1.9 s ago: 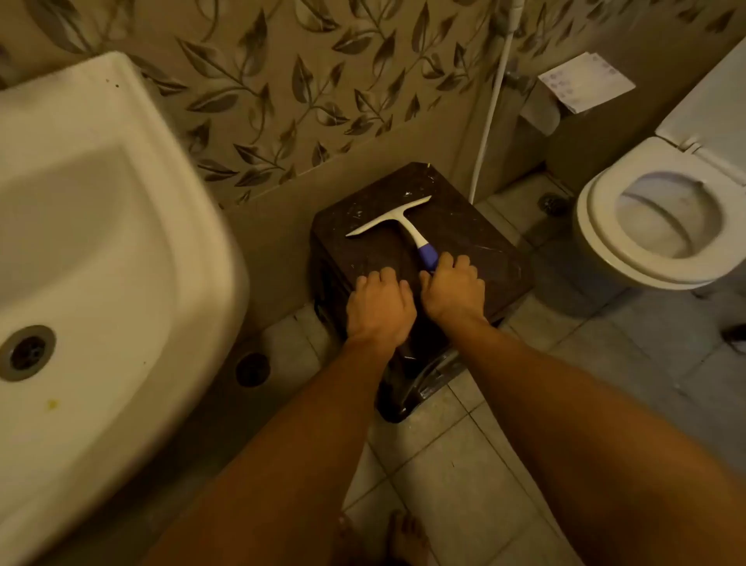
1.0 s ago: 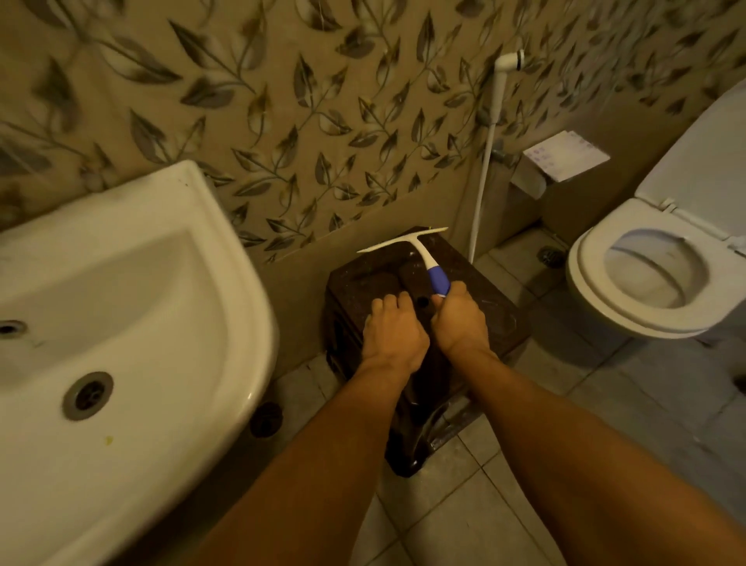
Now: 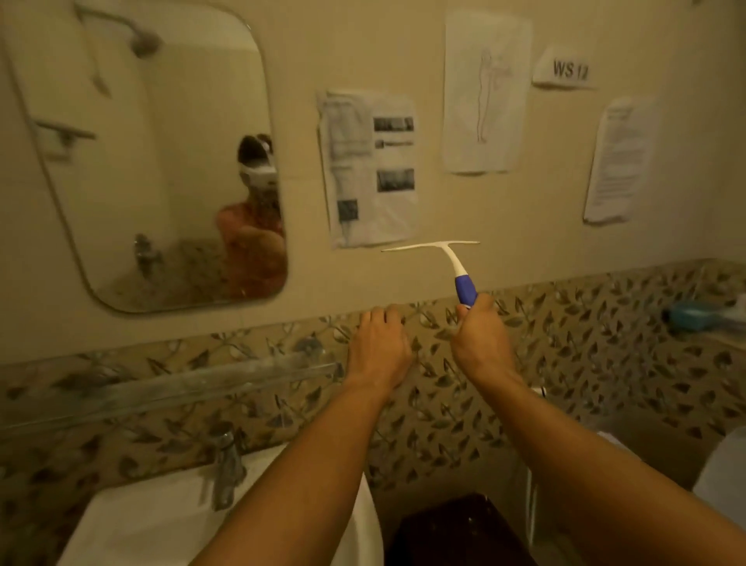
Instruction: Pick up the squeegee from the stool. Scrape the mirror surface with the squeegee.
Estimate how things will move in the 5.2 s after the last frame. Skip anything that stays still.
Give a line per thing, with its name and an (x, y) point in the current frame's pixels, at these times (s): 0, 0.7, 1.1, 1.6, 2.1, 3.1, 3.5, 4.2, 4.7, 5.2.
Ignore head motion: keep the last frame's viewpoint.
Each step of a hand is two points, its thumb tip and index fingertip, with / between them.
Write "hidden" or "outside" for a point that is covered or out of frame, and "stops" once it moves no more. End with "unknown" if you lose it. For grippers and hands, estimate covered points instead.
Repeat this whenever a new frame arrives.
white squeegee with blue handle: (456, 263) (277, 39) outside (192, 5) (197, 17) (212, 68) (193, 12) (216, 99) (202, 129) outside
left hand: (398, 326)/(393, 311) (201, 212)/(197, 171) (151, 216)/(148, 159) (149, 210)/(147, 157) (150, 209)/(148, 159) (148, 208)/(149, 161) (148, 217)/(144, 160) (159, 230)/(152, 167) (156, 234)/(149, 168) (131, 228)/(129, 176)
right hand: (463, 306)/(471, 307) (267, 95)/(284, 27) (184, 44)/outside (176, 58)/outside (184, 78)/(184, 12) (196, 119)/(197, 58) (182, 74)/(178, 4) (204, 162)/(202, 102) (188, 183)/(192, 129) (100, 75)/outside

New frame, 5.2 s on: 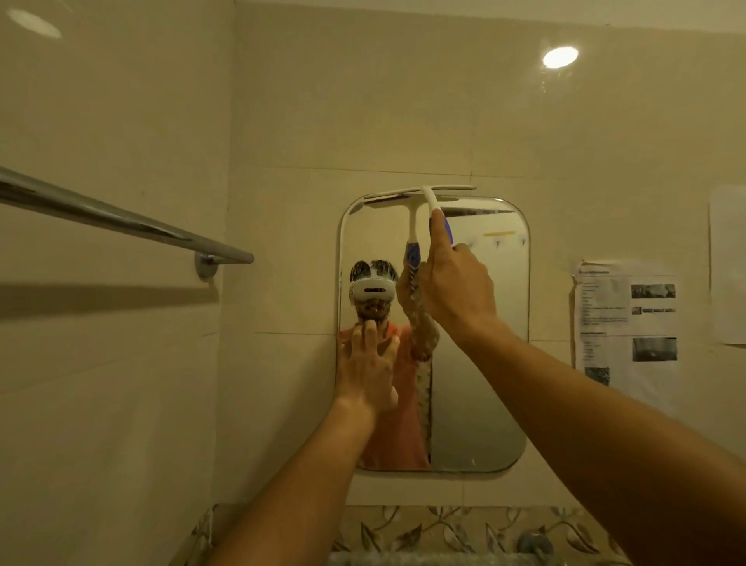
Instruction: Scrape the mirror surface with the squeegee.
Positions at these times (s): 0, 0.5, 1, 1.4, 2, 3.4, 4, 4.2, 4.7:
white squeegee with blue handle: (432, 202) (426, 224) (427, 312) (425, 278) (383, 222) (415, 246) (394, 272) (391, 285) (387, 320)
left hand: (390, 383)/(394, 331) (391, 390)/(394, 330) (396, 405)/(393, 334) (387, 405)/(387, 343) (376, 411)/(372, 347) (325, 312)/(329, 276) (319, 266)/(341, 231) (325, 265)/(346, 229) (332, 271)/(348, 234)
right hand: (429, 261)/(443, 208) (419, 287)/(436, 233) (403, 389)/(438, 330) (415, 331)/(434, 287) (372, 286)/(391, 232) (404, 295)/(427, 254) (381, 336)/(407, 289) (381, 352)/(402, 306) (377, 396)/(397, 347)

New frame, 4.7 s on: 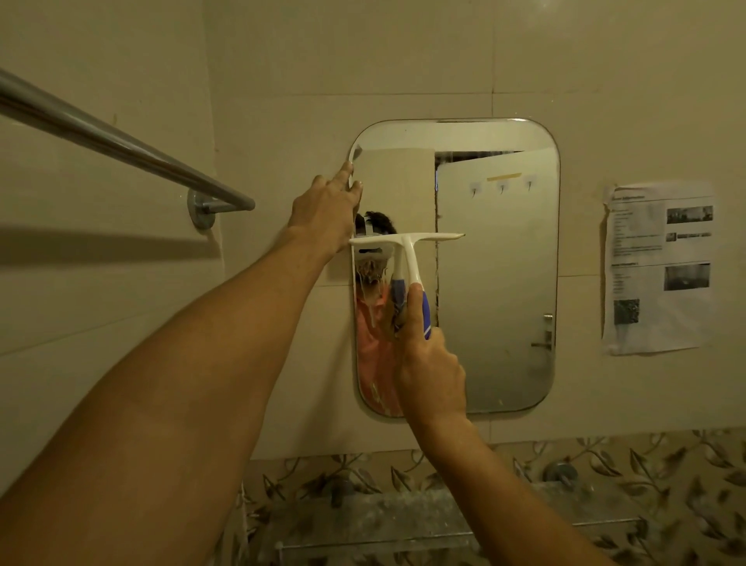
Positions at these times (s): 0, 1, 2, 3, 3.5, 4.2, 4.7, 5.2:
white squeegee with blue handle: (411, 261) (455, 214) (413, 305) (443, 196) (425, 240) (418, 341) (420, 375) (434, 396)
left hand: (343, 214)/(358, 170) (335, 193)/(352, 169) (353, 225)/(358, 175) (346, 210)/(352, 169) stops
right hand: (405, 343)/(426, 289) (452, 262)/(464, 237) (410, 382)/(432, 331) (435, 247)/(460, 196) (410, 307)/(438, 253) (415, 421)/(430, 368) (415, 466)/(431, 406) (439, 475)/(451, 423)

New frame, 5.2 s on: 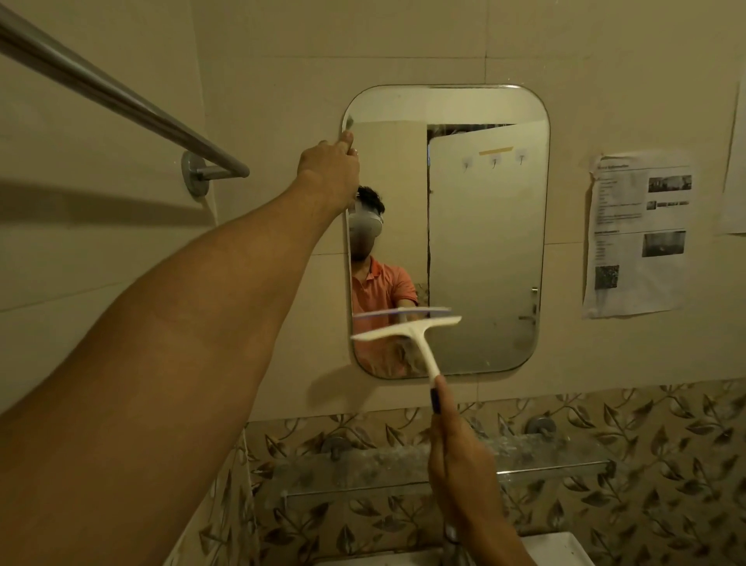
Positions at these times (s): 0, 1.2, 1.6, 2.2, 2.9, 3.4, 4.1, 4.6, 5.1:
white squeegee with blue handle: (427, 354) (456, 135) (460, 224) (465, 327) (473, 110) (467, 225) (459, 344) (487, 156) (471, 150)
left hand: (339, 179)/(348, 143) (339, 186)/(352, 138) (351, 192)/(350, 134) (356, 211)/(349, 137) (352, 206)/(350, 138) (356, 212)/(350, 137) (353, 209)/(349, 138) stops
right hand: (432, 423)/(443, 377) (445, 200)/(470, 141) (454, 284)/(473, 233) (467, 393)/(486, 342) (469, 169)/(488, 112) (462, 289)/(482, 239) (462, 417)/(476, 365) (486, 195)/(503, 152) (462, 202)/(485, 154)

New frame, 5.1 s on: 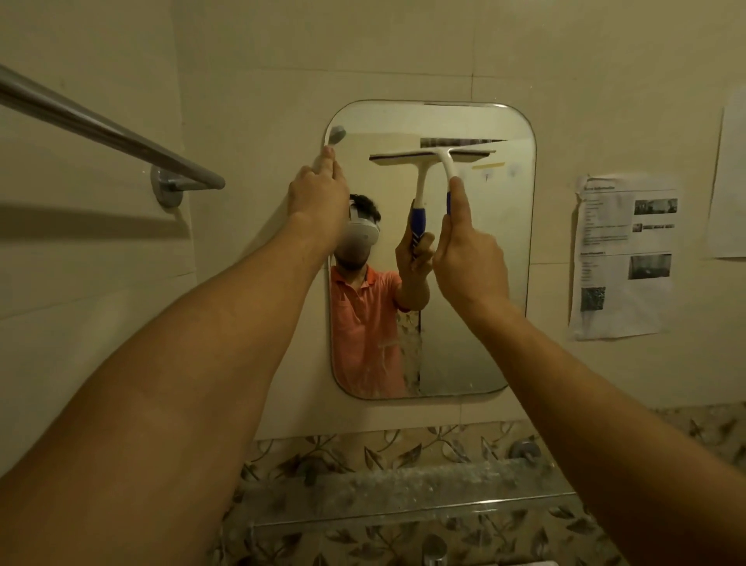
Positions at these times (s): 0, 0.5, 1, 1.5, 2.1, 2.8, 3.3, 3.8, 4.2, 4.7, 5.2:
white squeegee with blue handle: (451, 168) (444, 316) (449, 372) (511, 158) (498, 133) (501, 308) (498, 369) (548, 176) (532, 144) (532, 203) (535, 308)
left hand: (336, 220)/(330, 149) (337, 224)/(331, 151) (340, 224)/(333, 151) (369, 227)/(362, 142) (366, 225)/(368, 155) (371, 222)/(368, 154) (372, 228)/(369, 155) (372, 227)/(369, 153) (369, 226)/(369, 154) (369, 221)/(368, 154) (374, 218)/(368, 152)
right hand: (441, 221)/(466, 173) (440, 383)/(457, 336) (449, 441)/(469, 392) (510, 199)/(528, 155) (491, 191)/(513, 137) (494, 376)/(520, 329) (496, 442)/(519, 393) (544, 220)/(565, 176) (524, 196)/(548, 147) (522, 258)/(548, 212) (526, 360)/(549, 317)

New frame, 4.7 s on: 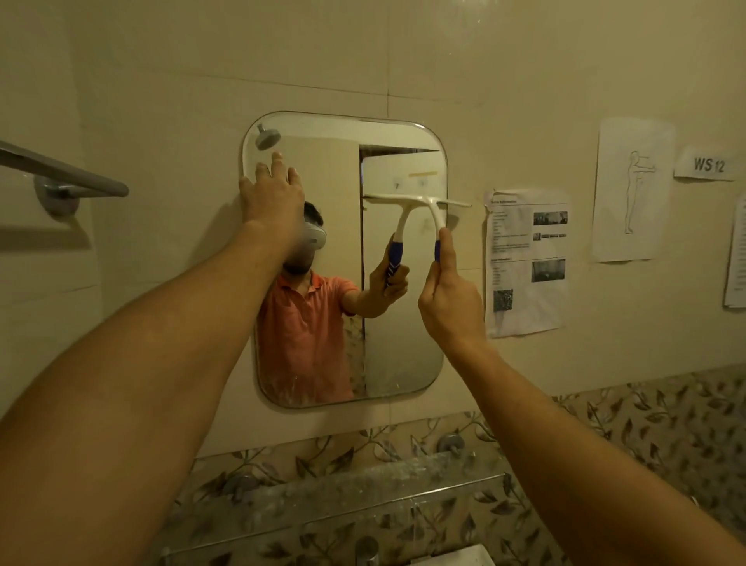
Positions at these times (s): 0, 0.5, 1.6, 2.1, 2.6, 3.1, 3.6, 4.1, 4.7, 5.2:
white squeegee with blue handle: (437, 216) (444, 311) (448, 169) (446, 276) (445, 358) (384, 199) (365, 275) (366, 390) (292, 371) (312, 395)
left hand: (291, 231)/(287, 165) (296, 228)/(287, 164) (297, 238)/(288, 167) (294, 233)/(288, 167) (289, 236)/(288, 170) (267, 253)/(263, 199) (251, 264)/(265, 209) (254, 268)/(265, 213) (260, 276)/(265, 215) (260, 282)/(266, 217)
right hand: (431, 265)/(451, 225) (437, 360)/(455, 319) (442, 213)/(462, 172) (437, 332)/(461, 292) (442, 419)/(462, 378) (380, 246)/(399, 204) (360, 339)/(380, 294) (366, 463)/(380, 413) (319, 432)/(314, 383) (357, 454)/(339, 407)

